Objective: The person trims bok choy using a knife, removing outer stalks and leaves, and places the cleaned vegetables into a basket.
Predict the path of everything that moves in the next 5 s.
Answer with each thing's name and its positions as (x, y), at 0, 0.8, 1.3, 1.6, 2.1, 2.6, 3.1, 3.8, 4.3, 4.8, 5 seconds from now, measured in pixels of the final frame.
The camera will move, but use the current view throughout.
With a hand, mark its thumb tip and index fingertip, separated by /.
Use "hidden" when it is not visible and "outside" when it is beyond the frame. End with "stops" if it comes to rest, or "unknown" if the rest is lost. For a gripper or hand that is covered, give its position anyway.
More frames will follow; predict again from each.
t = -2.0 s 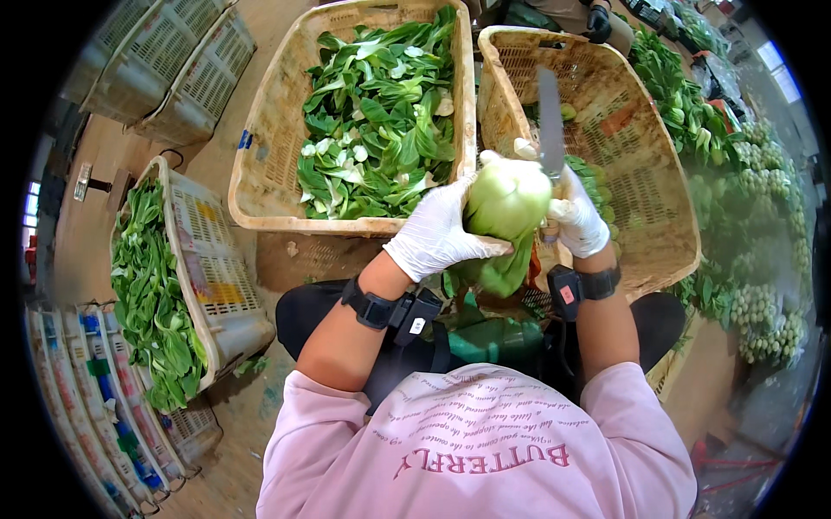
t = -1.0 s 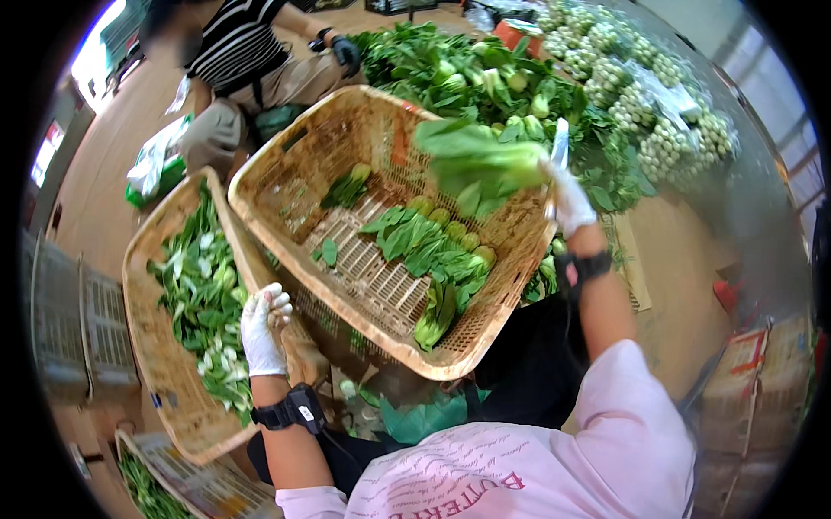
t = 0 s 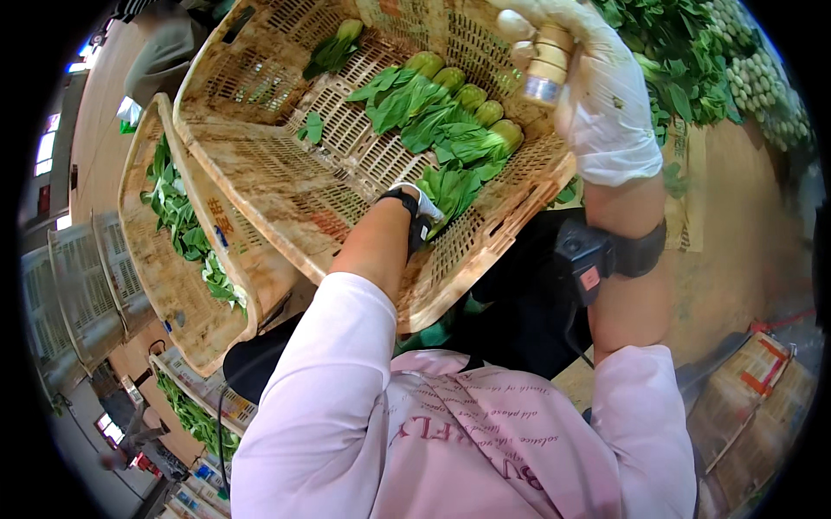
kitchen knife with wooden handle: (551, 54) (365, 54) (202, 258) (203, 327) (184, 355) (193, 336) (144, 325) (160, 298) (177, 282) (275, 231) (454, 113)
head of bok choy: (452, 192) (200, 158) (177, 387) (183, 387) (184, 392) (180, 397) (191, 403) (197, 391) (190, 387) (216, 338) (302, 179)
left hand: (441, 218)/(415, 219) (217, 152)/(248, 130) (225, 333)/(167, 298) (213, 348)/(178, 319) (193, 358)/(179, 342) (195, 362)/(176, 351) (169, 376)/(172, 342) (191, 366)/(204, 317) (224, 355)/(160, 331) (223, 324)/(211, 294) (229, 304)/(224, 267)
right hand: outside (313, 79)/(328, 84) (212, 290)/(227, 278) (224, 326)/(201, 322) (193, 351)/(185, 347) (196, 324)/(192, 320) (175, 360)/(171, 328) (186, 343)/(181, 292) (205, 346)/(193, 255) (271, 284)/(282, 213) (421, 135)/(425, 97)

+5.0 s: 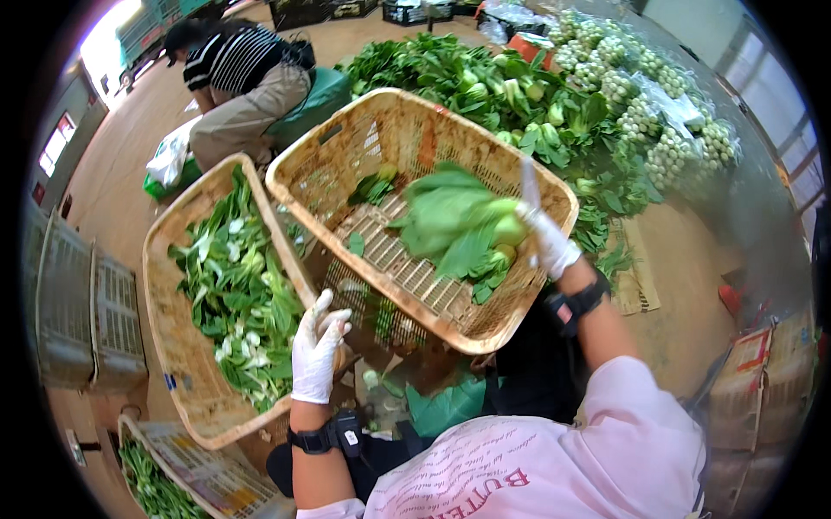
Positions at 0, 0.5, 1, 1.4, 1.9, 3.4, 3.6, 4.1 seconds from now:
kitchen knife with wooden handle: (530, 201) (565, 159) (600, 154) (602, 152) (586, 149) (369, 272) (288, 324) (263, 319)
head of bok choy: hidden (498, 269) (498, 269) (511, 264) (506, 259) (267, 337) (258, 357) (242, 384)
left hand: (343, 320)/(332, 296) (360, 263)/(359, 254) (489, 238)/(486, 241) (515, 278)/(505, 260) (510, 277)/(509, 258) (298, 338)/(251, 320) (286, 357)/(237, 345) (259, 386)/(225, 378)
right hand: (523, 205)/(508, 199) (564, 133)/(552, 129) (600, 148)/(590, 137) (601, 157)/(588, 149) (584, 154)/(574, 147) (368, 283)/(356, 266) (319, 329)/(295, 315) (283, 315)/(281, 310)

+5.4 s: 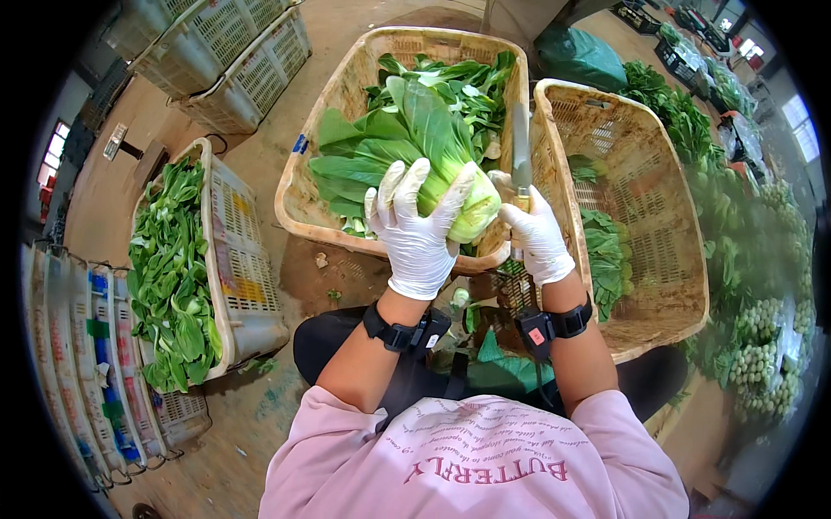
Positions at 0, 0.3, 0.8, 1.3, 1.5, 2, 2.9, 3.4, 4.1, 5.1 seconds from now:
kitchen knife with wooden handle: (521, 175) (512, 175) (559, 192) (562, 220) (646, 258) (725, 245) (735, 294) (728, 286) (731, 275) (598, 193)
head of bok choy: (422, 169) (449, 175) (446, 182) (483, 195) (591, 204) (661, 229) (729, 262) (729, 262) (729, 262) hidden
head of bok choy: (590, 226) (590, 226) (590, 226) (590, 226) (590, 226) (590, 226) (596, 233) (589, 233) (619, 229) (462, 211)
left hand: (455, 217)/(472, 176) (474, 229)/(501, 203) (470, 212)/(474, 203) (484, 220)/(500, 223) (517, 233)/(510, 210) (534, 224)/(535, 206) (606, 236)/(599, 217) (600, 244)/(587, 218) (634, 231)/(626, 229) (492, 220)/(458, 169)
right hand: (501, 199)/(496, 182) (520, 197)/(496, 188) (512, 221)/(522, 179) (533, 239)/(536, 236) (637, 251)/(625, 248) (725, 229)/(717, 227) (736, 294)/(732, 280) (726, 287)/(720, 275) (729, 274)/(723, 262) (591, 222)/(590, 206)

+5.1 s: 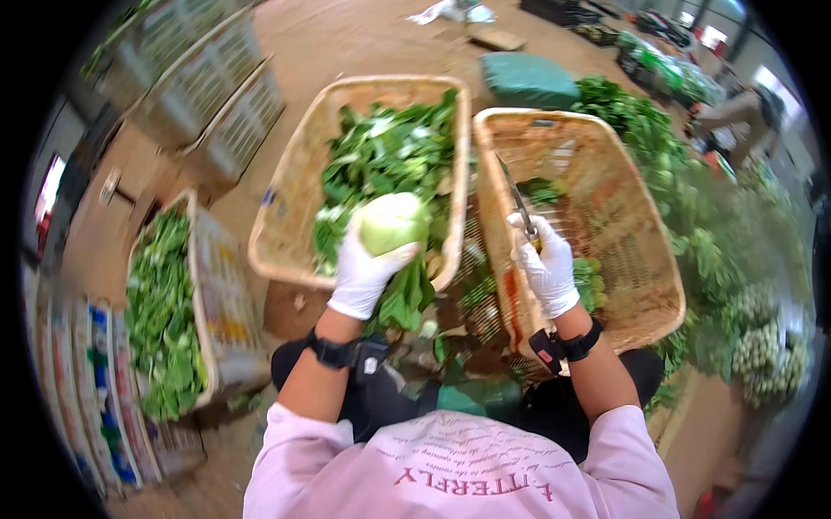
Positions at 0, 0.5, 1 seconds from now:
kitchen knife with wooden handle: (521, 208) (374, 246) (365, 223)
head of bok choy: (396, 244) (369, 247) (353, 247)
left hand: (414, 248)/(383, 207) (394, 260)/(370, 223) (377, 247)/(344, 227)
right hand: (517, 236)/(516, 221) (407, 246)/(408, 240) (395, 231)/(401, 223)

